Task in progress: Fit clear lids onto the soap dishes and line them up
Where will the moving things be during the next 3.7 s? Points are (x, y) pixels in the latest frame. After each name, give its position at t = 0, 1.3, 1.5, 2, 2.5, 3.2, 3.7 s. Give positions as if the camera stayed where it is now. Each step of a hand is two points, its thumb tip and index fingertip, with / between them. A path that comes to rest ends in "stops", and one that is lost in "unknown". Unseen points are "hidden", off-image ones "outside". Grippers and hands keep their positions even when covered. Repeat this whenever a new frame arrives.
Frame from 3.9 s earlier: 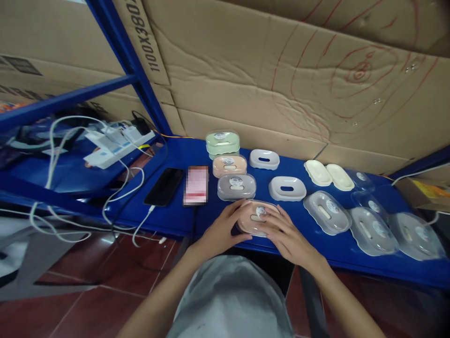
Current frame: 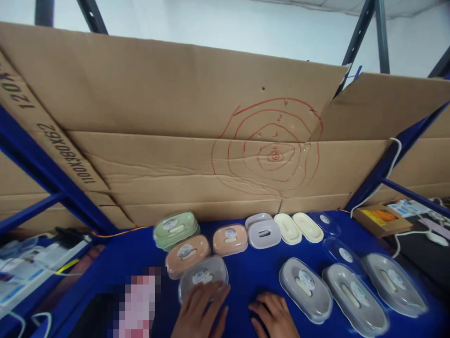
lavender soap dish: (264, 234) (264, 234) (264, 234) (249, 274) (245, 292) (247, 297) (247, 301)
cream drip tray: (288, 228) (247, 311) (247, 314) (246, 309) (251, 328) hidden hidden
right hand: (256, 316)/(251, 309) (257, 302)/(253, 301) (266, 259)/(260, 244) (259, 289)/(251, 279) (255, 318)/(242, 310) (234, 250)/(229, 228) (233, 250)/(226, 234)

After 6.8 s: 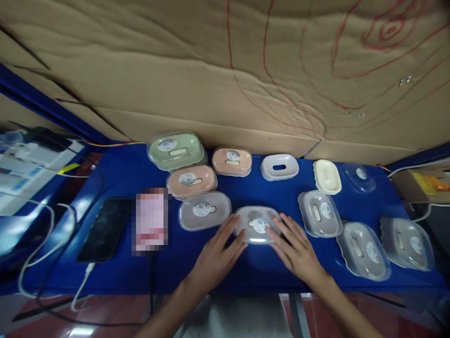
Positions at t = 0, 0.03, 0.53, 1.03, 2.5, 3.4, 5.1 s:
lavender soap dish: (257, 227) (258, 223) (245, 187) stops
lavender soap dish: (279, 167) (279, 167) (279, 168) (263, 231) (256, 235) (254, 232) (256, 240)
cream drip tray: (327, 177) (327, 177) (327, 177) (327, 177) (327, 177) (267, 230) (252, 245)
clear lid with sticker: (258, 223) (260, 219) (246, 183) stops
clear lid with sticker: (359, 177) (359, 177) (359, 177) (359, 177) (320, 174) (303, 173) (292, 175)
left hand: (242, 244)/(247, 235) (241, 243)/(247, 234) (240, 246)/(248, 241) (250, 262)/(256, 247) (247, 256)/(257, 246) (238, 255)/(247, 245) (245, 253)/(250, 242)
right hand: (277, 241)/(267, 228) (277, 238)/(268, 224) (283, 181)/(276, 167) (273, 252)/(259, 241) (316, 178)/(316, 166) (282, 249)/(270, 237) (291, 175)/(294, 160)

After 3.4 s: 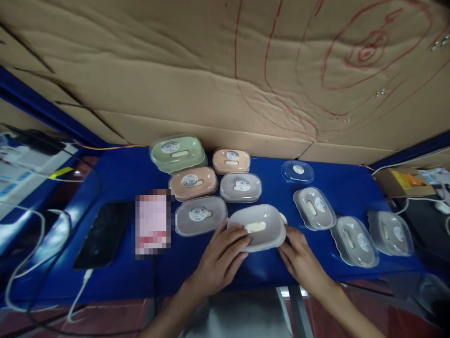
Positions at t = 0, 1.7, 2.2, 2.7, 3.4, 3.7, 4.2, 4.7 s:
lavender soap dish: (256, 228) (258, 235) (256, 232) (255, 233) (237, 176) (221, 159) (226, 160) (226, 160)
cream drip tray: (267, 225) (257, 237) hidden hidden hidden hidden hidden hidden
clear lid with sticker: (297, 172) (288, 174) (257, 228) (256, 229) (238, 172) (220, 153) (225, 153) (225, 153)
left hand: (241, 251)/(250, 241) (248, 249)/(251, 238) (247, 248)/(242, 215) (248, 249)/(244, 215) (217, 252)/(221, 239) (179, 273)/(183, 262) (94, 230)/(110, 241) (179, 172)/(147, 183)
right hand: (282, 245)/(270, 233) (286, 174)/(288, 161) (266, 250)/(261, 230) (263, 250)/(254, 235) (247, 192)/(242, 172) (231, 169)/(228, 147) (274, 170)/(276, 159) (271, 172)/(266, 167)

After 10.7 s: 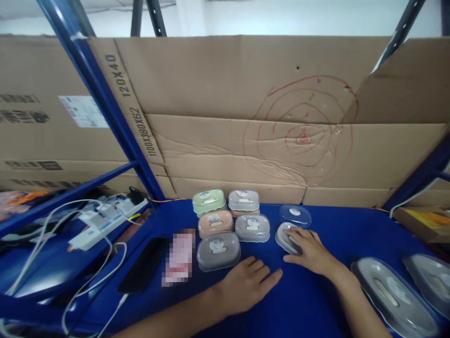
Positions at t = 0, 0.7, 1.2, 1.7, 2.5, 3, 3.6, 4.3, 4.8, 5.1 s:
lavender soap dish: (252, 228) (252, 228) (258, 227) (262, 227) (267, 218) (263, 213) stops
clear lid with sticker: (252, 223) (252, 223) (260, 223) (265, 223) (272, 210) hidden hidden hidden hidden hidden
lavender soap dish: (292, 238) (293, 219) (289, 207) stops
cream drip tray: hidden (287, 236) (287, 236) (287, 236) (287, 236) (299, 242) (303, 232) stops
lavender soap dish: (219, 252) (230, 252) (233, 254) (242, 252) (247, 247) (253, 239) (260, 236) stops
clear lid with sticker: (217, 246) (228, 246) (230, 246) (236, 239) (240, 225) (233, 229) stops
lavender soap dish: (390, 297) (390, 297) (390, 297) (390, 297) (390, 297) (390, 297) (374, 279) (336, 261) (310, 234) (310, 234)
clear lid with sticker: (396, 290) (396, 290) (396, 290) (396, 290) (396, 290) (396, 290) (374, 271) (344, 222) stops
left hand: (269, 283)/(280, 270) (231, 248)/(236, 235) (237, 268)/(242, 250) (242, 264)/(247, 260) (244, 257)/(247, 256) (246, 266)/(248, 261) (250, 278)/(255, 262) stops
right hand: (286, 250)/(282, 232) (295, 232)/(282, 222) (268, 240)/(263, 222) (276, 233)/(270, 224) (280, 235)/(269, 226) (303, 258)/(296, 245) (352, 272)/(363, 250) (333, 271)/(337, 257) (352, 242)/(352, 228) (415, 273)/(449, 266)

